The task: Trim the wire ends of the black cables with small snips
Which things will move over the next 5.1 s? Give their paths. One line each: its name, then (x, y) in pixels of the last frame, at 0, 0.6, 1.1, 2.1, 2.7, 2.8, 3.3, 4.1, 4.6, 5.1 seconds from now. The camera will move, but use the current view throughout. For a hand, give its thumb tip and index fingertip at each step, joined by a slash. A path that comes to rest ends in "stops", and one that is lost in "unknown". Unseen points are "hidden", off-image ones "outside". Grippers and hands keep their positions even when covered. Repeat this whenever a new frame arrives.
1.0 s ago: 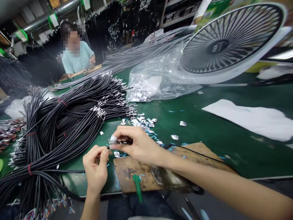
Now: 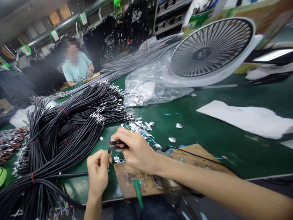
small black snips: (118, 145) (123, 135) (119, 141) (123, 143) (121, 141) (121, 140) (118, 139) (120, 137) (122, 146) (121, 146)
black cable: (109, 152) (106, 148) (100, 146) (101, 149) (105, 151) (106, 151) (108, 153) (106, 153) (103, 149) (105, 152)
left hand: (106, 151)/(111, 166) (106, 146)/(107, 162) (100, 147)/(103, 154) (103, 151)/(102, 156) (102, 149)/(107, 167) (104, 151)/(109, 167) (105, 149)/(108, 166) (104, 152)/(106, 170) (102, 151)/(106, 162) (107, 153)/(108, 157)
right hand: (122, 142)/(115, 146) (107, 142)/(112, 143) (109, 141)/(103, 139) (109, 143)/(107, 148) (107, 144)/(107, 145) (107, 146)/(112, 147) (108, 153)/(115, 153) (109, 145)/(114, 150) (113, 148)/(112, 151) (113, 148)/(112, 152)

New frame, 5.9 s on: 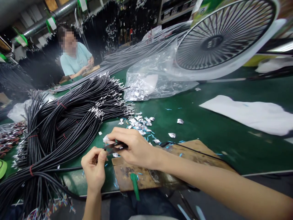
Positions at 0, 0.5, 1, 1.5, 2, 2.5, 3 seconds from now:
small black snips: (117, 147) (118, 150) (120, 144) (119, 146) (113, 166) (122, 141) (119, 146)
left hand: (103, 149)/(107, 159) (100, 148)/(106, 160) (102, 149)/(108, 158) (103, 149)/(107, 165) (100, 146)/(103, 160) (103, 148)/(107, 156) (106, 148)/(104, 148)
right hand: (112, 143)/(107, 147) (113, 142)/(107, 147) (112, 145)/(104, 132) (114, 144)/(103, 133) (114, 149)/(103, 152) (107, 144)/(102, 133) (112, 147)/(101, 134)

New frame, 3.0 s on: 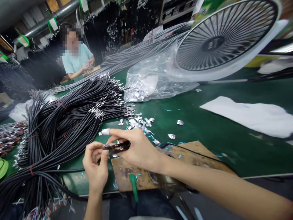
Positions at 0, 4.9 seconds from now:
left hand: (106, 149)/(103, 148) (103, 130)/(103, 124)

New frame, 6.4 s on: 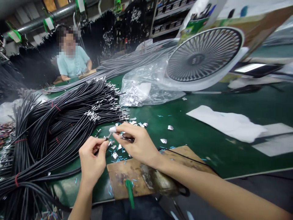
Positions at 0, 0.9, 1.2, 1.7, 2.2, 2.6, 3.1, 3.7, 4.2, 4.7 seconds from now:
black cable: (104, 141) (100, 138) (103, 139) (103, 140) (103, 139) (107, 142) (109, 146) (103, 139) (108, 140) (107, 141)
left hand: (106, 141)/(107, 145) (102, 141)/(102, 142) (103, 141)/(104, 143) (103, 141)/(104, 143) (102, 138)/(106, 145) (108, 143)/(110, 145) (107, 142)/(108, 157) (102, 137)/(105, 146) (108, 143)/(108, 143) (108, 142)/(108, 145)
right hand: (115, 134)/(111, 134) (111, 138)/(108, 132) (111, 137)/(106, 138) (111, 137)/(106, 143) (111, 137)/(108, 138) (111, 135)/(125, 146) (114, 139)/(114, 149) (127, 132)/(116, 134) (116, 140)/(111, 140) (114, 138)/(110, 142)

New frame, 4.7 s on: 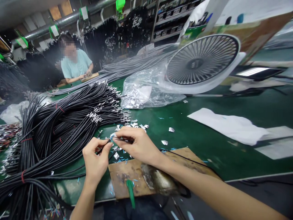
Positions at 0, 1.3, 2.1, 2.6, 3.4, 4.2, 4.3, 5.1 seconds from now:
small black snips: (123, 139) (128, 134) (124, 134) (121, 150) (124, 141) (127, 142) (127, 142) (124, 135)
black cable: (108, 141) (110, 140) (109, 141) (107, 145) (102, 140) (100, 141) (101, 141) (110, 144)
left hand: (110, 142)/(110, 145) (111, 141)/(112, 145) (110, 142)/(110, 136) (108, 143)/(113, 139) (102, 142)/(102, 138) (100, 143)/(104, 144) (100, 143)/(103, 144) (108, 147)/(112, 150)
right hand: (115, 138)/(112, 142) (116, 136)/(111, 131) (115, 135)/(111, 134) (122, 142)/(109, 141) (112, 137)/(104, 142) (113, 136)/(108, 144) (113, 137)/(107, 143) (109, 140)/(119, 144)

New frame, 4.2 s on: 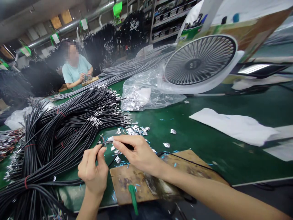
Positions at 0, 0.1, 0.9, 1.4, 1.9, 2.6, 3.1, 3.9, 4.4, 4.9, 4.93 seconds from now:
small black snips: (127, 146) (127, 146) (123, 139) (119, 138) (120, 138) (121, 137) (132, 124) (124, 134) (124, 133) (123, 139) (123, 138)
black cable: (101, 145) (101, 145) (110, 149) (110, 149) (109, 149) (110, 150) (108, 145) (110, 146) stops
left hand: (101, 148)/(105, 148) (100, 148)/(104, 148) (109, 151)/(113, 155) (107, 147)/(111, 154) (106, 145)/(111, 155) (107, 146)/(112, 157) (105, 144)/(109, 155) (108, 144)/(111, 151) (108, 148)/(110, 151) (109, 145)/(112, 153) (109, 145)/(113, 152)
right hand: (113, 141)/(108, 148) (113, 141)/(107, 148) (108, 145)/(119, 148) (109, 147)/(117, 147) (110, 143)/(118, 146) (110, 145)/(118, 146) (118, 127)/(124, 133) (109, 141)/(120, 142) (109, 146)/(118, 146) (117, 139)/(121, 142) (117, 139)/(121, 142)

